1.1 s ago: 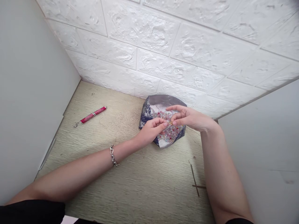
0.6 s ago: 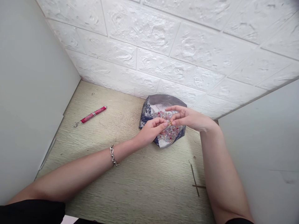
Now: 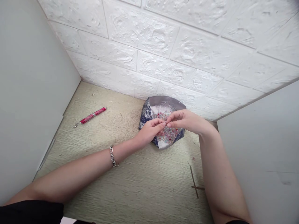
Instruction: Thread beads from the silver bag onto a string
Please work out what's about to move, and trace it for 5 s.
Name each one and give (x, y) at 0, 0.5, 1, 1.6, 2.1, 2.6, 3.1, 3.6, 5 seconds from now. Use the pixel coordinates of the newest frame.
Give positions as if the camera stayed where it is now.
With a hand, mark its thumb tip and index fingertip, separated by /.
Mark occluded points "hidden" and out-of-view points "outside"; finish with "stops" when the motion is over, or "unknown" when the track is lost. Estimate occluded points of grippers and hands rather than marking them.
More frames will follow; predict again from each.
right hand: (168, 126)/(167, 125) (176, 125)/(171, 127) (175, 129)/(166, 127) (175, 129)/(171, 131) (167, 128)/(172, 131) (176, 129)/(171, 131) (169, 130)/(169, 132) (168, 131)/(166, 130) (169, 125)/(167, 117)

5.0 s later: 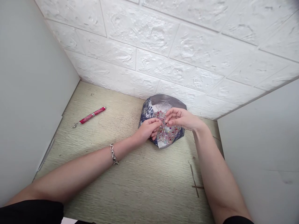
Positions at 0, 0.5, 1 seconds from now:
small red bead: (167, 123) (164, 122) (160, 119)
right hand: (169, 124)/(166, 117) (166, 124)/(164, 116) (162, 120)/(161, 113)

